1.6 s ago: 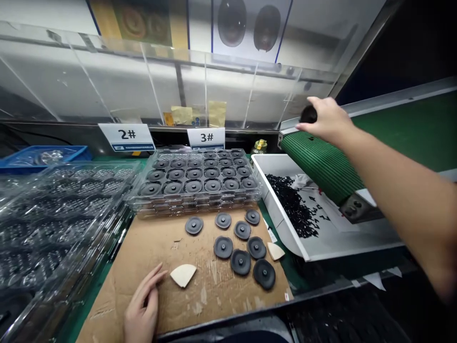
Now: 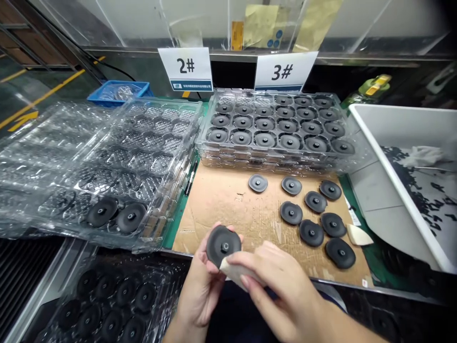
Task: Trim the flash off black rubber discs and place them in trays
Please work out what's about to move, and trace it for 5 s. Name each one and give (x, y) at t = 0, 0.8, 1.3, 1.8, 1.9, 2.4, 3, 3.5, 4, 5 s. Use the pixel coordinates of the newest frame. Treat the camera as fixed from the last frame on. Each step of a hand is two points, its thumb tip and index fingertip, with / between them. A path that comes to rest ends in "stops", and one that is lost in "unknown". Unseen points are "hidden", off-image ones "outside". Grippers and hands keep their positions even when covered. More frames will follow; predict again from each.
black rubber disc: (224, 247) (262, 297) (252, 276) (242, 264) (239, 258) (237, 247) (250, 252) (260, 273) (259, 253) hidden
white wedge sponge: (236, 272) (264, 255) (281, 243) (280, 230) (274, 231) (268, 232) (254, 268) (284, 239) (262, 266) (258, 273)
left hand: (221, 258)/(226, 226) (265, 298)/(264, 256) (241, 284)/(255, 247) (227, 265)/(241, 237) (224, 259)/(239, 235) (229, 249)/(237, 229) (258, 267)/(254, 233) (249, 290)/(260, 240) (268, 270)/(259, 236) unknown
right hand: (240, 270)/(221, 252) (294, 287)/(263, 274) (290, 234)/(280, 228) (280, 230)/(272, 233) (282, 229)/(271, 228) (274, 236)/(262, 224) (290, 287)/(266, 268) (291, 240)/(279, 226) (308, 309)/(278, 278) (296, 280)/(268, 273)

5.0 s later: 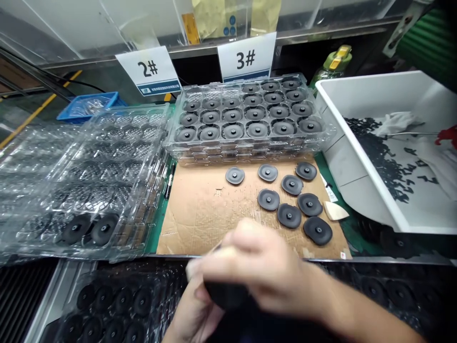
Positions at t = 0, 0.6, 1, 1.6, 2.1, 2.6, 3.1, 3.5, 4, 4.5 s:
black rubber disc: hidden hidden (209, 268) (214, 259) (218, 266) (196, 272) (219, 263) (222, 288) (249, 275) (254, 271)
white wedge sponge: (198, 267) (207, 267) (196, 238) (207, 279) (229, 249) (235, 224) stops
right hand: (229, 268)/(207, 265) (234, 260)/(205, 250) (219, 276)/(196, 256) (227, 297)/(204, 278) (248, 273)/(221, 262) (241, 227)/(237, 218) (249, 245)/(242, 240) (236, 297)/(227, 282) (271, 283)/(265, 277) (275, 279)/(271, 276)

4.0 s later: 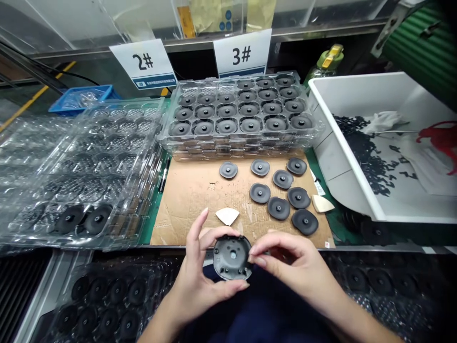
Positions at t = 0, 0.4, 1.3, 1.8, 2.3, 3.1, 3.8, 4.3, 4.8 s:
black rubber disc: (233, 256) (238, 253) (324, 318) (380, 320) hidden hidden hidden hidden hidden
white wedge sponge: (227, 215) (227, 215) (227, 215) (227, 215) (227, 215) (227, 215) (223, 216) (182, 230) (219, 227)
black rubber disc: (304, 222) (304, 222) (304, 222) (304, 222) (305, 222) (220, 238) (187, 228) (204, 226) (213, 251)
left hand: (241, 280)/(205, 212) (241, 266)/(223, 237) (307, 300)/(288, 257) (329, 334)/(322, 305) (287, 305)/(288, 287) (203, 217)/(217, 205) (166, 228)/(181, 213) (186, 236)/(194, 214) (201, 254)/(207, 221)
right hand: (252, 263)/(248, 258) (257, 260)/(254, 257) (329, 294)/(323, 295) (395, 314)/(394, 310) (318, 243)/(323, 221) (221, 256)/(225, 209) (225, 219)/(224, 208) (203, 238)/(187, 218) (234, 247)/(216, 232)

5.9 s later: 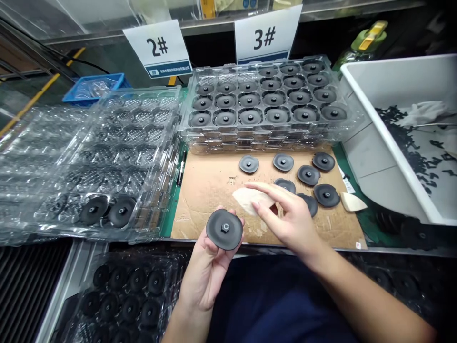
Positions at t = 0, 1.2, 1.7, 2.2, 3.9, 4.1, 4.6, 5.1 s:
white wedge sponge: (250, 199) (262, 238) (251, 242) (248, 207) (224, 250) (241, 199) (236, 206) (236, 206)
black rubber disc: (224, 229) (280, 256) (280, 243) (279, 234) (243, 262) (224, 254) (212, 238) (220, 247)
left hand: (212, 238)/(221, 213) (236, 261)/(248, 227) unknown
right hand: (252, 207)/(243, 190) (270, 233)/(258, 227) (288, 250)/(265, 245) (276, 216)/(256, 210) (245, 240)/(220, 243) (243, 199)/(231, 193) (248, 214)/(238, 211) (246, 246)/(238, 236)

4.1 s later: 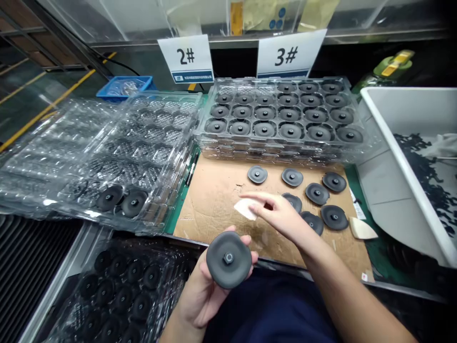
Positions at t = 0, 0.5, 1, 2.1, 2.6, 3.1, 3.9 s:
black rubber disc: (228, 259) (231, 243) (232, 250) (190, 225) (83, 196) (91, 192) (82, 195)
left hand: (211, 262)/(233, 232) (225, 261)/(214, 219) (239, 271)/(210, 218) (178, 230)/(190, 236) (66, 184)/(58, 178) (102, 196)/(102, 193) (166, 192)/(172, 182)
right hand: (248, 208)/(237, 200) (251, 224)/(242, 219) (247, 255)/(240, 244) (274, 246)/(265, 249) (265, 244)/(255, 243) stops

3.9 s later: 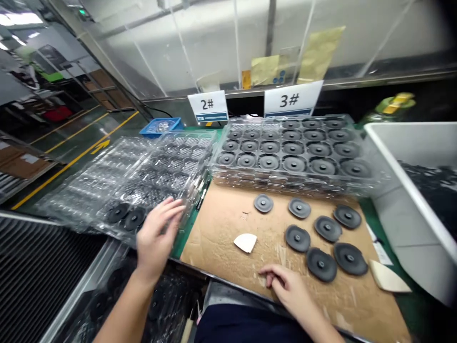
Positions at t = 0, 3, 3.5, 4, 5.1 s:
black rubber disc: (264, 203) hidden outside (257, 330) (236, 251)

